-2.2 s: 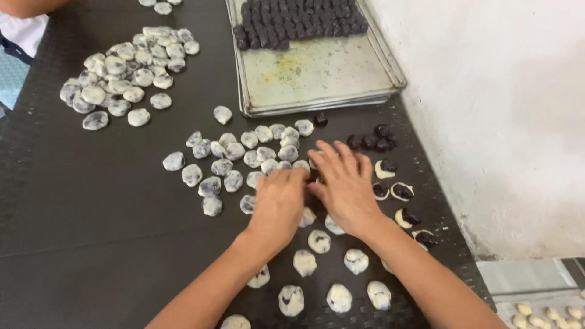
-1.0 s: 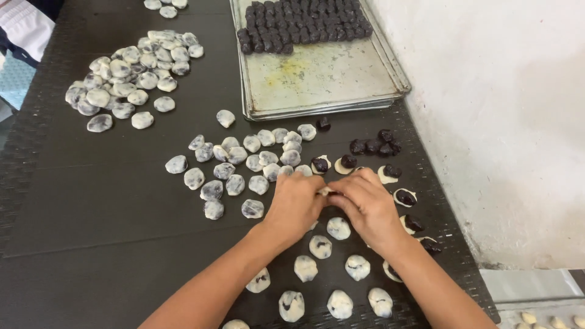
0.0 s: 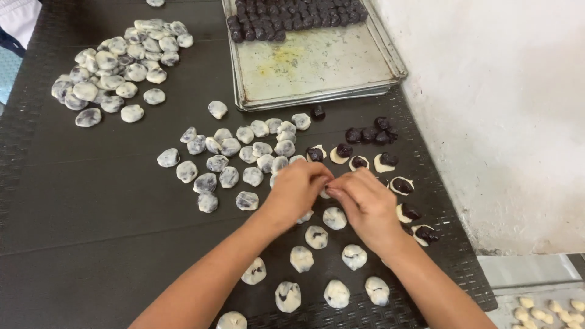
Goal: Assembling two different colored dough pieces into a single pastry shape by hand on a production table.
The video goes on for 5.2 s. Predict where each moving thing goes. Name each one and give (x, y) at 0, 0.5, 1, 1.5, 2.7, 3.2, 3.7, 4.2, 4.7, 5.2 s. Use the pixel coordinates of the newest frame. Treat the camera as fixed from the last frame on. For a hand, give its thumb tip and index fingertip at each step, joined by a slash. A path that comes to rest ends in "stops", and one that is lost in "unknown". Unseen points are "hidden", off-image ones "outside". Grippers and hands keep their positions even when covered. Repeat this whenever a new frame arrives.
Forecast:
white dough piece with dark filling: (315, 154) (315, 154) (315, 154) (294, 163) (311, 157) (255, 218) (234, 239) (236, 255) (255, 241) (255, 234)
left hand: (328, 180)/(330, 178) (306, 185)/(305, 172) (313, 190)/(317, 196) (279, 167)/(286, 152) (316, 161)/(312, 161) (255, 200)/(263, 192) (246, 242)/(246, 227) (243, 236)/(250, 238) (243, 248)/(239, 192) (252, 234)/(248, 227)
right hand: (328, 187)/(326, 188) (327, 189)/(328, 176) (315, 190)/(322, 189) (292, 153)/(289, 124) (308, 175)/(310, 144) (253, 231)/(243, 211) (242, 249)/(247, 237) (236, 268)/(228, 258) (253, 244)/(257, 235) (259, 246)/(267, 243)

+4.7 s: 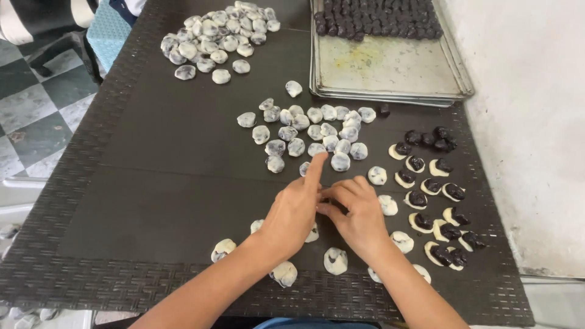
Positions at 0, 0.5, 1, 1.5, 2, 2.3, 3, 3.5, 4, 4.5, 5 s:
white dough piece with dark filling: (323, 200) (318, 198) (315, 199) (316, 204) (317, 201) (318, 202) (318, 202) (390, 137) (396, 111) stops
white dough piece with dark filling: (399, 151) (399, 151) (399, 151) (399, 151) (399, 151) (399, 151) (399, 151) (406, 146) (413, 142) (400, 151) (392, 149)
left hand: (311, 204)/(321, 153) (313, 198)/(311, 191) (308, 203)/(311, 194) (315, 200)/(316, 204) (308, 206)/(309, 194) (305, 194)/(311, 184) (311, 226)/(302, 212) (347, 166)/(359, 161) (409, 151)/(416, 134) (395, 160)/(400, 137) (381, 154)/(383, 149)
right hand: (317, 205)/(322, 198) (320, 209)/(327, 208) (317, 198)/(321, 202) (318, 205)/(320, 200) (330, 207)/(326, 199) (317, 165)/(316, 162) (315, 200)/(308, 179) (400, 142)/(393, 129) (413, 140)/(411, 135) (404, 146)/(402, 147) (396, 155)/(398, 146)

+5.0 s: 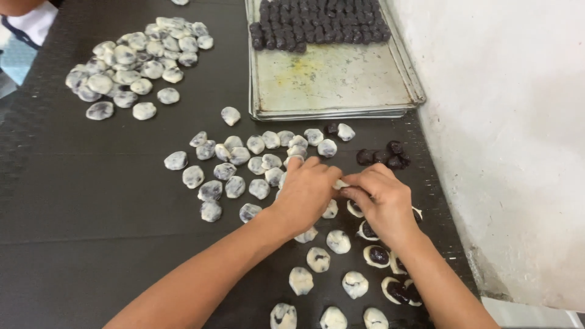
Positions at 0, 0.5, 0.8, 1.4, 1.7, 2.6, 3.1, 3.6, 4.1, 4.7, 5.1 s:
white dough piece with dark filling: (340, 185) (282, 230) (255, 265) (255, 259) (253, 263) (257, 268) (347, 145) (346, 150) stops
white dough piece with dark filling: (369, 190) (369, 190) (369, 190) (369, 190) (369, 190) (369, 190) (369, 190) (372, 192) (371, 197) (277, 258) (242, 280)
left hand: (331, 188)/(332, 183) (280, 225)/(288, 213) (259, 249)/(253, 261) (236, 268)/(235, 263) (235, 274)/(244, 258) (201, 305)/(193, 303) (331, 166)/(338, 165) (371, 197)/(368, 182) (360, 205)/(372, 178) (277, 244)/(285, 230) (241, 269)/(251, 270)
right hand: (345, 192)/(345, 182) (281, 236)/(274, 234) (245, 286)/(239, 282) (253, 275)/(254, 263) (245, 270)/(245, 270) (252, 275)/(254, 267) (349, 163)/(347, 158) (381, 184)/(381, 185) (370, 203)/(374, 196) (279, 265)/(271, 260) (233, 298)/(238, 302)

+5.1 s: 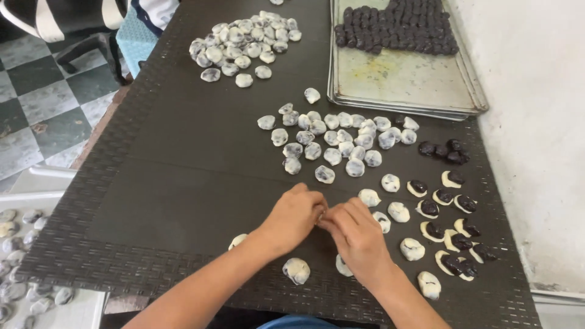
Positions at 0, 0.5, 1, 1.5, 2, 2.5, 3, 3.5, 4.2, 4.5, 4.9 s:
white dough piece with dark filling: (417, 187) (417, 187) (417, 187) (417, 187) (417, 187) (418, 190) (415, 196) (377, 195) (284, 207) (281, 209) (285, 212)
left hand: (318, 208)/(325, 213) (308, 219)/(306, 213) (307, 216)/(315, 212) (307, 221)/(309, 212) (418, 201)/(418, 198) (417, 196)/(417, 186) (408, 189)/(422, 179) (395, 172)/(388, 189) (271, 207)/(276, 183) (258, 219)/(265, 197) (267, 219)/(270, 214)
right hand: (322, 219)/(326, 222) (324, 229)/(325, 213) (318, 213)/(317, 216) (326, 167)/(316, 136) (443, 198)/(440, 196) (423, 187)/(424, 187) (417, 199)/(420, 191) (379, 182)/(383, 180) (267, 216)/(272, 201) (270, 217)/(271, 211) (274, 222)/(279, 214)

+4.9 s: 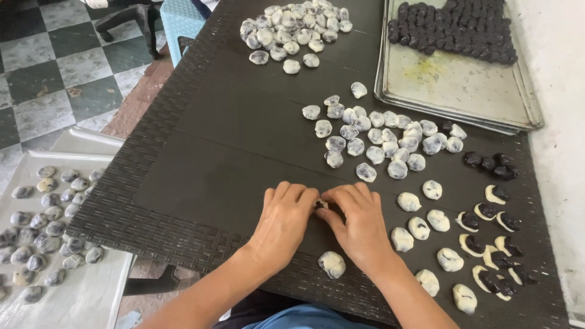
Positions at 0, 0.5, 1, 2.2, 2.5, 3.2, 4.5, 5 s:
white dough piece with dark filling: hidden hidden (286, 237) (468, 160) (462, 162) stops
white dough piece with dark filling: (319, 204) (319, 206) (326, 218) stops
white dough piece with dark filling: (486, 210) (486, 210) (486, 210) (486, 210) (499, 210) (498, 218) (301, 209) (294, 211)
left hand: (310, 208)/(313, 203) (310, 210)/(312, 199) (288, 202)/(297, 189) (476, 158)/(479, 160) (498, 214)/(497, 203) (489, 224)/(489, 209) (296, 209)/(301, 194) (291, 217)/(286, 201)
right hand: (317, 212)/(323, 204) (325, 212)/(327, 214) (305, 168)/(301, 147) (478, 170)/(480, 164) (500, 210)/(493, 205) (494, 220)/(496, 207) (295, 221)/(302, 209) (300, 222)/(302, 214)

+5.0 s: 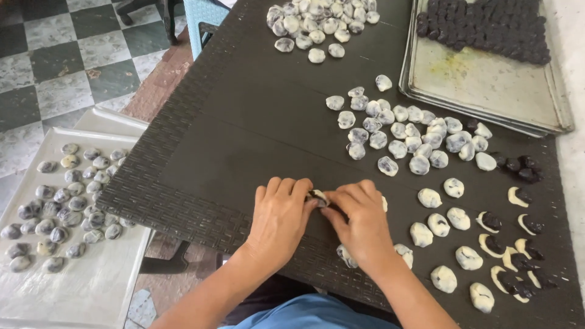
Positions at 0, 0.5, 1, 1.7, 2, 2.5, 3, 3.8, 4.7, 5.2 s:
white dough piece with dark filling: (382, 204) (382, 204) (382, 204) (382, 204) (391, 204) (459, 193) hidden hidden hidden (527, 175)
white dough piece with dark filling: (317, 197) (317, 199) (319, 198) (327, 199) (378, 187) (427, 176) (467, 168) stops
white dough piece with dark filling: (519, 196) (519, 196) (519, 196) (519, 196) (519, 196) (519, 196) (539, 202) (519, 197) (490, 175) (420, 188)
left hand: (314, 203)/(309, 188) (307, 202)/(317, 190) (304, 200)/(310, 188) (331, 198)/(330, 190) (390, 189)/(392, 180) (482, 153)/(485, 154) (546, 190)/(554, 186) (524, 202)/(541, 185) (507, 163)/(491, 168) (422, 179)/(420, 181)
right hand: (322, 209)/(325, 201) (316, 199)/(321, 202) (324, 187)/(321, 186) (386, 203)/(386, 187) (397, 209)/(403, 198) (455, 209)/(464, 200) (551, 204)/(543, 195) (527, 198)/(529, 194) (490, 176)/(512, 159) (435, 190)/(441, 181)

